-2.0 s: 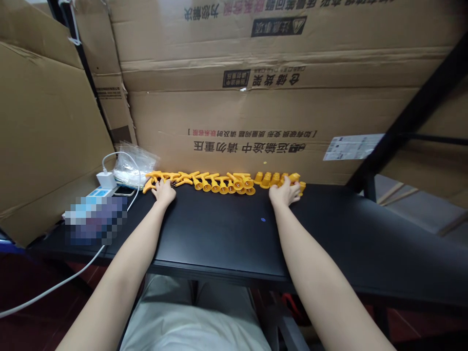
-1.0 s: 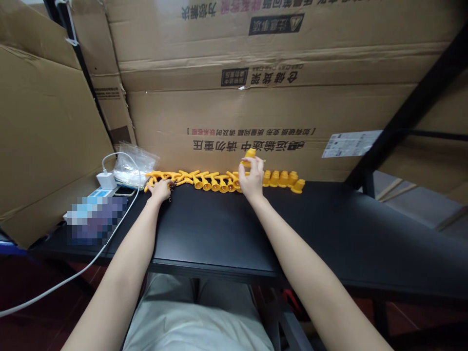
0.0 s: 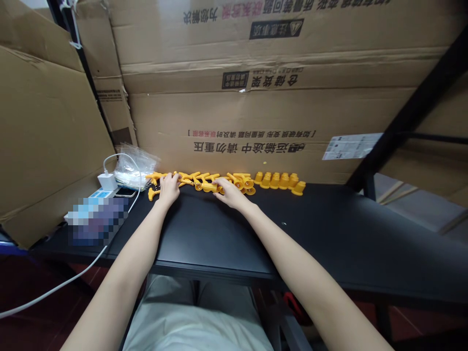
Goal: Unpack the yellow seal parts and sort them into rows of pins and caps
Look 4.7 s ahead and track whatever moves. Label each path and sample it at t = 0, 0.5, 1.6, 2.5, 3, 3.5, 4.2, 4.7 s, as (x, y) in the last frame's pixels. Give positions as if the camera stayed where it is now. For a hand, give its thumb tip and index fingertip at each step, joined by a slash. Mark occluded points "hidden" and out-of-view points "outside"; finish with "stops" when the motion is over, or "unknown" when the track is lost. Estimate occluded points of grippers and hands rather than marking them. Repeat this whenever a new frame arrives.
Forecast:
yellow T-handled screw pin: (174, 178) (191, 180) (196, 181) stops
left hand: (178, 183)/(181, 179) (187, 184)/(190, 176) (192, 186)/(195, 178) (193, 181)/(193, 180) stops
right hand: (215, 193)/(211, 186) (214, 187)/(209, 180) (214, 181)/(218, 183) (214, 180)/(213, 183) (213, 182)/(212, 180) (213, 176)/(219, 188) (212, 181)/(211, 179) (215, 177)/(213, 186)

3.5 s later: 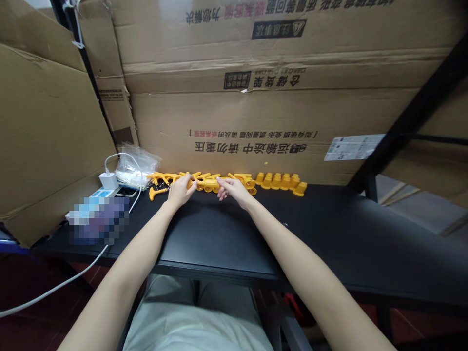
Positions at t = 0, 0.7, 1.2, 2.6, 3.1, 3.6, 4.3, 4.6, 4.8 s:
yellow bell-shaped cap: (211, 183) (210, 183) (211, 182) (241, 180) (242, 180) hidden hidden hidden hidden
yellow T-handled screw pin: (197, 182) (197, 183) (197, 182) (234, 175) (235, 174) hidden hidden hidden hidden
yellow bell-shaped cap: (301, 189) (301, 189) (301, 189) (301, 189) (301, 189) (301, 189) (301, 190) (297, 182) (287, 175)
left hand: (196, 182)/(194, 180) (195, 180)/(194, 180) (193, 179)/(195, 179) (196, 181)/(196, 175) (196, 182)/(197, 176) (197, 182)/(198, 179) (202, 189)/(202, 193) (198, 188)/(200, 190) (187, 176)/(191, 176)
right hand: (215, 176)/(220, 188) (213, 181)/(212, 179) (216, 177)/(214, 186) (228, 186)/(227, 177) (284, 189)/(287, 184) (292, 194)/(291, 190) (286, 195)/(285, 192) (279, 188)/(282, 183) (274, 182)/(275, 177)

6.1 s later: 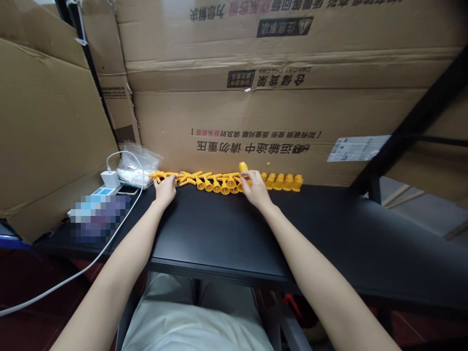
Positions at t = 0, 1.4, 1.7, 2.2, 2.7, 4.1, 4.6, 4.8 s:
yellow bell-shaped cap: (244, 171) (210, 189) (212, 188) (213, 188) (214, 186) stops
yellow T-handled screw pin: (163, 182) (190, 184) (194, 183) (196, 188) (197, 187) stops
left hand: (173, 183)/(178, 179) (196, 187)/(191, 168) (189, 186)/(193, 167) (193, 191)/(196, 182) (194, 190)/(195, 181) (197, 188)/(198, 179) (201, 189)/(198, 181) (200, 187)/(198, 183)
right hand: (242, 179)/(239, 175) (216, 196)/(209, 188) (216, 194)/(210, 186) (218, 187)/(215, 182) (217, 191)/(218, 183) (220, 176)/(219, 187) (219, 183)/(217, 178) (218, 183)/(217, 179)

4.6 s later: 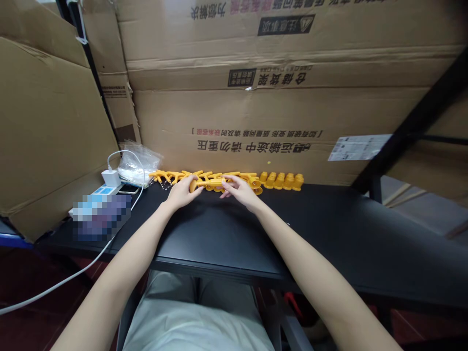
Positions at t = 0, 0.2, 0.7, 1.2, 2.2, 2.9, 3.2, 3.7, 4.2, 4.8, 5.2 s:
yellow bell-shaped cap: (216, 182) (215, 183) (215, 183) (246, 168) (234, 178) (231, 181) stops
yellow T-handled screw pin: (200, 183) (199, 183) (199, 183) (236, 157) (230, 172) stops
yellow bell-shaped cap: hidden hidden hidden hidden hidden (272, 184) (271, 185) (281, 169) (263, 164) (258, 165) (258, 166)
left hand: (202, 188)/(199, 180) (201, 186)/(198, 182) (201, 186)/(199, 178) (200, 187)/(200, 179) (203, 190)/(203, 191) (202, 190)/(202, 194) (201, 190)/(201, 194) (177, 187)/(179, 183) (174, 188)/(175, 184) (174, 182)/(174, 185) (174, 181)/(173, 185)
right hand: (219, 182)/(218, 177) (219, 182)/(218, 178) (220, 181)/(220, 179) (245, 175)/(249, 167) (222, 186)/(219, 177) (270, 189)/(266, 182) (267, 190)/(264, 181) (270, 175)/(274, 168) (256, 173)/(257, 164) (254, 176)/(252, 166) (254, 177)/(252, 167)

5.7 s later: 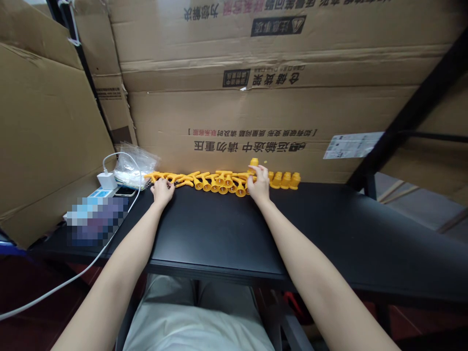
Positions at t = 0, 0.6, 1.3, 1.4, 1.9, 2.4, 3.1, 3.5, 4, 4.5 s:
yellow bell-shaped cap: (253, 166) (252, 166) (249, 165) (248, 166) (217, 185) (214, 189) (210, 187) (212, 183) stops
yellow T-handled screw pin: (184, 183) (186, 192) (187, 196) (188, 197) (191, 186) (192, 189) (194, 187) (195, 186) stops
left hand: (173, 185)/(172, 187) (178, 181)/(178, 181) (182, 196)/(192, 197) (183, 197)/(191, 197) (186, 189)/(188, 186) (188, 191)/(190, 187) (192, 191)/(194, 186) stops
right hand: (250, 176)/(247, 167) (250, 177)/(246, 167) (243, 174)/(243, 168) (244, 173)/(243, 170) (220, 189)/(219, 184) (216, 192)/(214, 187) (213, 188)/(210, 186) (215, 188)/(216, 179) (217, 179)/(218, 186) (215, 180)/(216, 185)

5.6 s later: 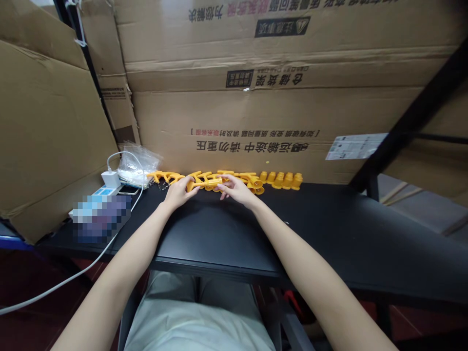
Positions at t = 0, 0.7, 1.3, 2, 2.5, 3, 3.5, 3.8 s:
yellow bell-shaped cap: (215, 181) (214, 184) (212, 184) (212, 183) (214, 183) (215, 183) (223, 176) (245, 176)
yellow T-handled screw pin: (197, 184) (197, 185) (196, 185) (196, 185) (197, 185) (198, 184) (209, 169) (240, 165)
left hand: (198, 188)/(194, 183) (198, 188)/(195, 182) (197, 187)/(194, 182) (197, 188)/(195, 181) (199, 188)/(195, 180) (198, 188)/(195, 181) (194, 189)/(192, 171) (194, 190)/(195, 176)
right hand: (217, 186)/(215, 178) (218, 175)/(219, 186) (216, 182)/(215, 180) (216, 176)/(215, 184) (217, 174)/(215, 185) (219, 173)/(215, 187) (226, 171)/(228, 173) (240, 177)/(243, 173)

